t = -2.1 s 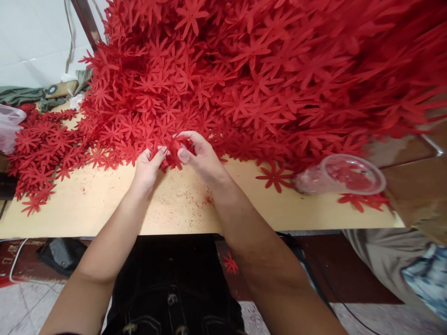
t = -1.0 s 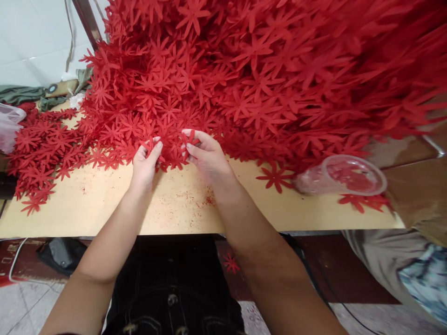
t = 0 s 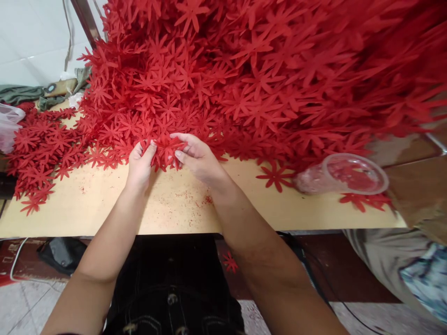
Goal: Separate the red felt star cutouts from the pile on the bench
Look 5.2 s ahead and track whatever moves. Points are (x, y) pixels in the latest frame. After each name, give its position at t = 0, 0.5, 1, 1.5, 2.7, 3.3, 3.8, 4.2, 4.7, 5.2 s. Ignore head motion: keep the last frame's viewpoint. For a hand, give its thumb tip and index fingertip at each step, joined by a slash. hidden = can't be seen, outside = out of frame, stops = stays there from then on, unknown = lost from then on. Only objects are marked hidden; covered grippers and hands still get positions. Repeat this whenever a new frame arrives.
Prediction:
stack of red felt star cutouts: (163, 150) (160, 148) (160, 148) (169, 152) (172, 150) (151, 139) (171, 149) (172, 148) (155, 143) (170, 148)
left hand: (158, 141)/(156, 142) (158, 140)/(150, 141) (161, 140)/(156, 142) (175, 149)/(168, 148) (174, 148)/(170, 144) (157, 139)/(151, 141) (174, 147)/(169, 145) (177, 149)/(170, 147) (164, 142)/(156, 139) (174, 146)/(167, 149)
right hand: (169, 150)/(169, 138) (187, 134)/(191, 122) (178, 135)/(182, 150) unknown

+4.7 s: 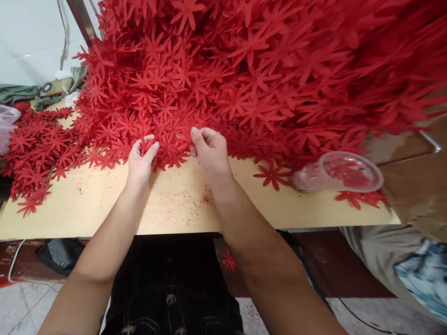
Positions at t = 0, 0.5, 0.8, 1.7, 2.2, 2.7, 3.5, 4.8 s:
stack of red felt star cutouts: (152, 142) (167, 148) (149, 135) (155, 144) (164, 147) (168, 148) (167, 149) (164, 146)
left hand: (162, 142)/(153, 139) (171, 146)/(164, 149) (154, 135)/(154, 139) (161, 147)/(154, 142) (173, 147)/(164, 155) (171, 150)/(169, 143) (168, 144)/(164, 151) (175, 147)/(164, 153)
right hand: (190, 126)/(196, 145) (171, 141)/(182, 152) (195, 128)/(199, 116) (192, 130)/(194, 125) (158, 158)/(160, 147) (188, 131)/(193, 133) (174, 142)/(183, 152) (199, 124)/(200, 135)

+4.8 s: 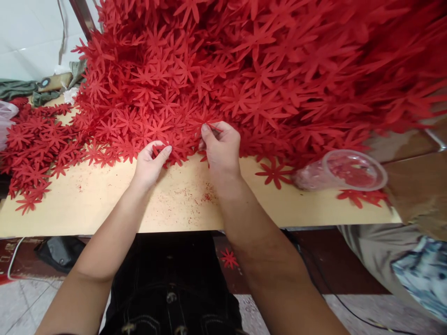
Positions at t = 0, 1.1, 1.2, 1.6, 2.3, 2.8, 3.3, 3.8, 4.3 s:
stack of red felt star cutouts: (165, 143) (167, 150) (168, 150) (168, 144) (173, 150) (167, 151) (161, 146) (167, 150) (146, 135)
left hand: (176, 144)/(165, 150) (170, 142)/(167, 145) (168, 141)/(167, 146) (168, 141)/(169, 145) (178, 149)/(173, 144) (171, 144)/(167, 149) (156, 137)/(151, 147) (171, 143)/(164, 152) (149, 130)/(144, 139)
right hand: (201, 120)/(201, 132) (168, 145)/(165, 144) (166, 147)/(166, 144) (186, 129)/(187, 140) (172, 139)/(180, 149) (163, 147)/(176, 151) (182, 138)/(185, 144) (166, 145)/(176, 157) (190, 130)/(194, 116)

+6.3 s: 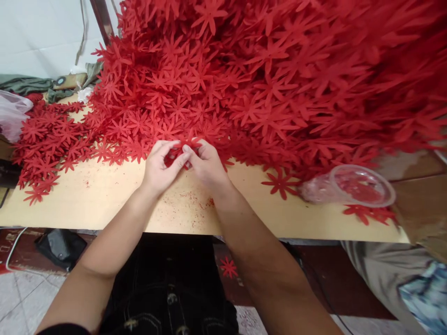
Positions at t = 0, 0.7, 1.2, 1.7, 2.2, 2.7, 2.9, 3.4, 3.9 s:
stack of red felt star cutouts: (179, 151) (185, 158) hidden hidden hidden hidden hidden hidden hidden
second stack of red felt star cutouts: hidden hidden hidden hidden hidden hidden hidden (103, 155) (141, 157)
left hand: (184, 152)/(181, 144) (177, 153)/(178, 157) (126, 142)/(137, 130) (87, 161)/(85, 156) (40, 156)/(44, 152) (77, 147)/(79, 142) (100, 150)/(96, 145) (99, 164)/(102, 151) (136, 166)/(139, 139)
right hand: (181, 142)/(185, 151) (179, 157)/(191, 173) (221, 144)/(241, 113) (202, 160)/(203, 150) (184, 174)/(183, 169) (172, 181)/(169, 176) (172, 185)/(169, 181) (173, 191)/(170, 189) (177, 144)/(156, 155)

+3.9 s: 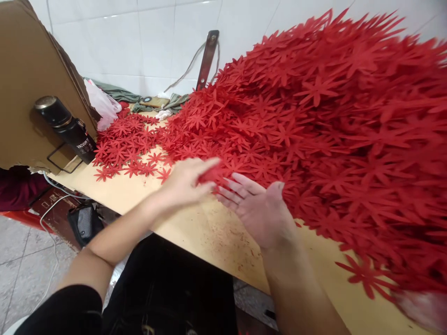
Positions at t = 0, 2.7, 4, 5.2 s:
second stack of red felt star cutouts: (217, 175) hidden hidden (269, 201)
left hand: (210, 181)/(221, 159) (401, 231)/(355, 175) (363, 209)/(321, 165) (267, 217)/(264, 181)
right hand: (275, 178)/(235, 179) (445, 226)/(340, 165) (407, 209)/(325, 163) (318, 195)/(284, 191)

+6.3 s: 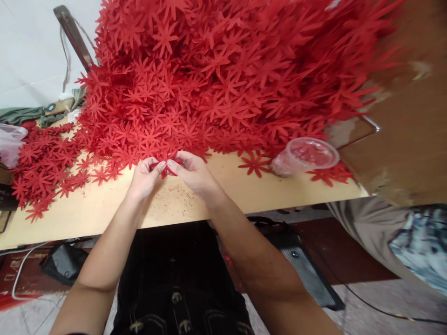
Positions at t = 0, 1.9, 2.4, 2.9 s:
second stack of red felt star cutouts: (166, 166) (162, 155) stops
left hand: (172, 161)/(163, 169) (166, 158)/(152, 155) (164, 151)/(155, 155) (167, 152)/(158, 159)
right hand: (164, 162)/(166, 165) (267, 137)/(264, 131) unknown

